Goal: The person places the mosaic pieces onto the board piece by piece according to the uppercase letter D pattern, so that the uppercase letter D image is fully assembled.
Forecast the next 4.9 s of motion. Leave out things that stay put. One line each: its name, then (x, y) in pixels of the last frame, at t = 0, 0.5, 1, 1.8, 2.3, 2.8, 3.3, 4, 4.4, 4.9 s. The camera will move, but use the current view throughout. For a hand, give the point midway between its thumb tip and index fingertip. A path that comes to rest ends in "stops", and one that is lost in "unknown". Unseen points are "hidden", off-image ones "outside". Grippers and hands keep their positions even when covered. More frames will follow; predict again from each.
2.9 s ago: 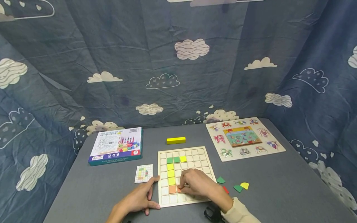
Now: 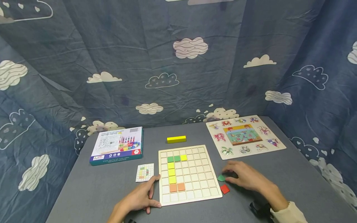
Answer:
yellow quarter-circle tile: (245, 183) (245, 183) (245, 183) (245, 183) (245, 183) (247, 183) (239, 173) (213, 172) (204, 167) (190, 180)
right hand: (227, 176) (227, 176) (236, 177) (249, 180) (249, 181) (251, 181) (240, 173) (216, 170) (207, 166) (195, 178)

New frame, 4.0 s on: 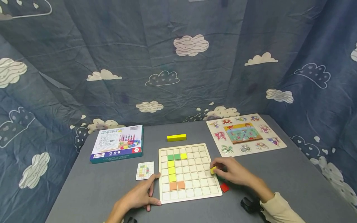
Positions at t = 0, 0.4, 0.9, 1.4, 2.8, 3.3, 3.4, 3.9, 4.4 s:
yellow quarter-circle tile: (213, 170) (204, 165) (190, 179) (188, 183) stops
right hand: (216, 169) (207, 164) (195, 176) (193, 182) (198, 177) (216, 172) (217, 171) (224, 174) (225, 176)

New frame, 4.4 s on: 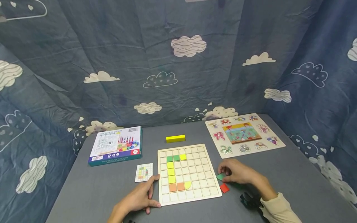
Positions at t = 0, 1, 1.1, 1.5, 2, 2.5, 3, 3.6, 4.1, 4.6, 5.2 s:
green quarter-circle tile: (220, 177) (219, 164) (220, 163) (212, 166) (205, 170) (194, 175) stops
right hand: (225, 177) (221, 165) (221, 164) (216, 164) (208, 170) (198, 175) (197, 175) (197, 175) (197, 175) (206, 176) (224, 188)

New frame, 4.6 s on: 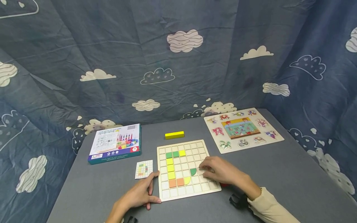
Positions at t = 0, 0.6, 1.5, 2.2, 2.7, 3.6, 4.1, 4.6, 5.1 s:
red square tile: (223, 184) (223, 184) (224, 182) (222, 175) (202, 165) (192, 164) stops
right hand: (205, 171) (223, 183) (227, 183) (225, 175) (206, 165) (197, 166) (200, 165) (200, 168) (201, 170)

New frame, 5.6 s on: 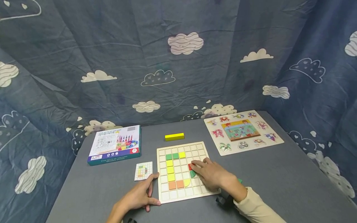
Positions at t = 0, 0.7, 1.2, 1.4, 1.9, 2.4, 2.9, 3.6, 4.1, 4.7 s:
green quarter-circle tile: (240, 180) (240, 180) (240, 180) (240, 180) (240, 180) (239, 181) (234, 177) (199, 162) (190, 159) (189, 161)
right hand: (199, 169) (221, 172) (237, 177) (240, 178) (239, 182) (239, 181) (235, 178) (202, 160) (194, 155) (192, 158)

